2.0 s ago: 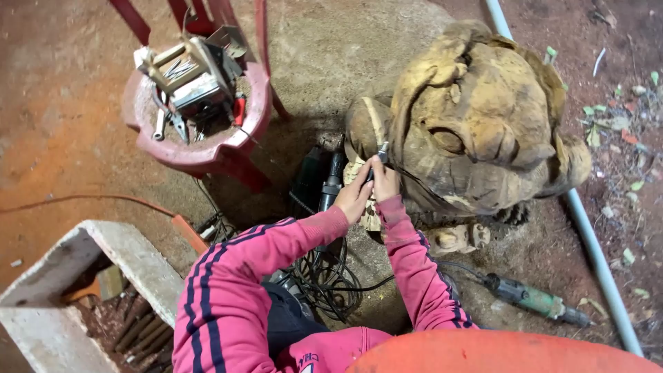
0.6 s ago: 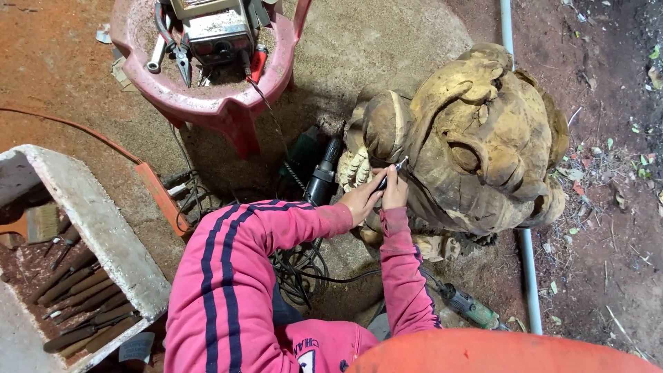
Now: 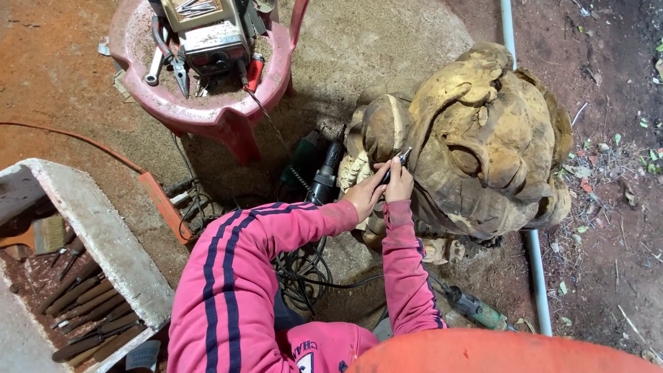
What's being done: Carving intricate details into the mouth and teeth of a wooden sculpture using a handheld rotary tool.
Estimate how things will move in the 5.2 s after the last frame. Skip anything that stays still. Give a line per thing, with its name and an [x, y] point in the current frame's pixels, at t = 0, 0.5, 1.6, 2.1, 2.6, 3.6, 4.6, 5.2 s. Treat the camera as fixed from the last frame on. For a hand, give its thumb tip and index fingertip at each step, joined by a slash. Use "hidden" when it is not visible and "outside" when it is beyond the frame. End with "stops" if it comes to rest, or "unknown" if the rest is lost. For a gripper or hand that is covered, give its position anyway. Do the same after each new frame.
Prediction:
black pen-style rotary carving tool: [392, 170] [392, 169] [391, 171] [387, 176] [387, 177] [390, 182] [439, 204] [435, 202]
left hand: [384, 186]/[391, 162] [384, 186]/[389, 160] [382, 189]/[388, 163] [379, 193]/[386, 167] [375, 192]/[385, 169] [385, 201]/[393, 172] [437, 217]/[426, 198] [430, 214]/[425, 197]
right hand: [395, 154]/[379, 165] [394, 154]/[377, 163] [390, 159]/[377, 167] [389, 167]/[377, 167] [389, 168]/[381, 168] [387, 171]/[377, 187] [427, 191]/[444, 202] [423, 188]/[441, 199]

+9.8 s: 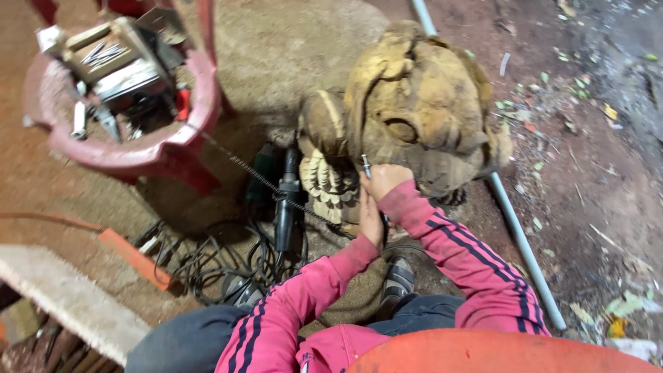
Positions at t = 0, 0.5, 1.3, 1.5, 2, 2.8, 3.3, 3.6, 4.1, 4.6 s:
black pen-style rotary carving tool: [372, 184] [375, 189] [411, 171] [412, 166] [416, 170] [415, 185] [399, 185] [389, 184] [367, 187] [352, 184]
left hand: [369, 193]/[360, 179] [373, 201]/[363, 185] [406, 167]/[386, 157] [407, 164]/[390, 155] [413, 171]/[397, 160] [413, 187]/[396, 174] [402, 204]/[386, 179] [399, 204]/[387, 172] [369, 204]/[373, 170] [347, 208]/[351, 179]
right hand: [361, 174]/[380, 181] [364, 182]/[381, 188] [392, 148]/[402, 154] [394, 145]/[405, 151] [402, 153]/[414, 161] [400, 168]/[410, 176] [398, 167]/[396, 174] [386, 165]/[382, 171] [363, 167]/[347, 180] [349, 170]/[333, 182]

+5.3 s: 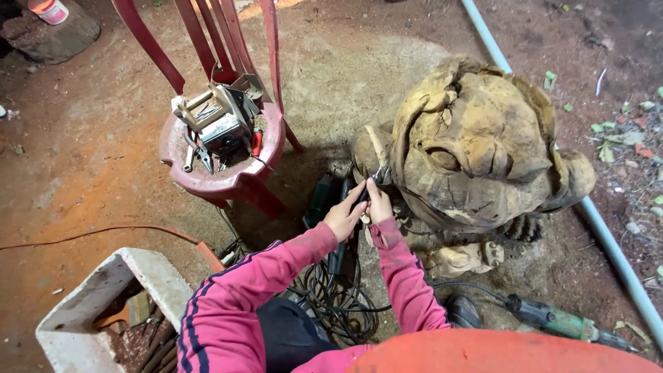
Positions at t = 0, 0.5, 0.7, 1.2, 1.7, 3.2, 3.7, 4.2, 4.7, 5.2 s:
left hand: [363, 206]/[365, 185] [368, 196]/[369, 176] [370, 195]/[371, 175] [372, 196]/[370, 173] [375, 198]/[372, 174] [376, 202]/[370, 176] [373, 202]/[368, 179] [376, 202]/[370, 177] stops
right hand: [367, 181]/[362, 193] [368, 167]/[363, 183] [370, 166]/[363, 182] [366, 164]/[358, 177] [365, 168]/[358, 180] [363, 167]/[358, 182] [370, 170]/[358, 180] [363, 169]/[357, 183] stops

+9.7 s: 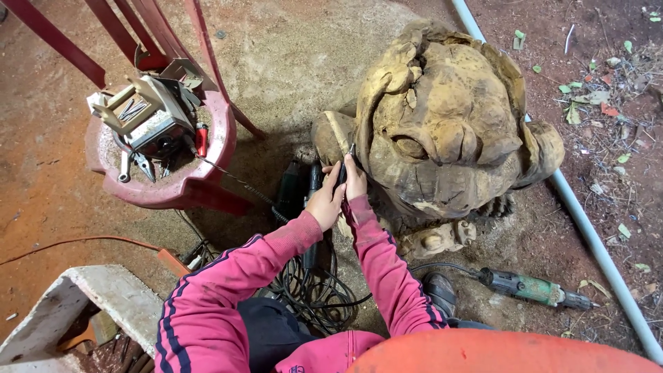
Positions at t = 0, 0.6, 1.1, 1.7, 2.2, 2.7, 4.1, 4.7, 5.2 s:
left hand: [344, 187]/[341, 161] [344, 192]/[341, 166] [341, 189]/[337, 163] [342, 189]/[336, 163] [342, 189]/[337, 163] [342, 186]/[338, 160] [342, 191]/[339, 162] [348, 193]/[343, 165] [349, 203]/[344, 175]
right hand: [339, 150]/[332, 168] [344, 155]/[331, 169] [335, 152]/[330, 171] [336, 151]/[330, 169] [332, 152]/[328, 171] [335, 148]/[330, 168] [345, 156]/[343, 165] [347, 155]/[342, 166] [347, 165]/[345, 178]

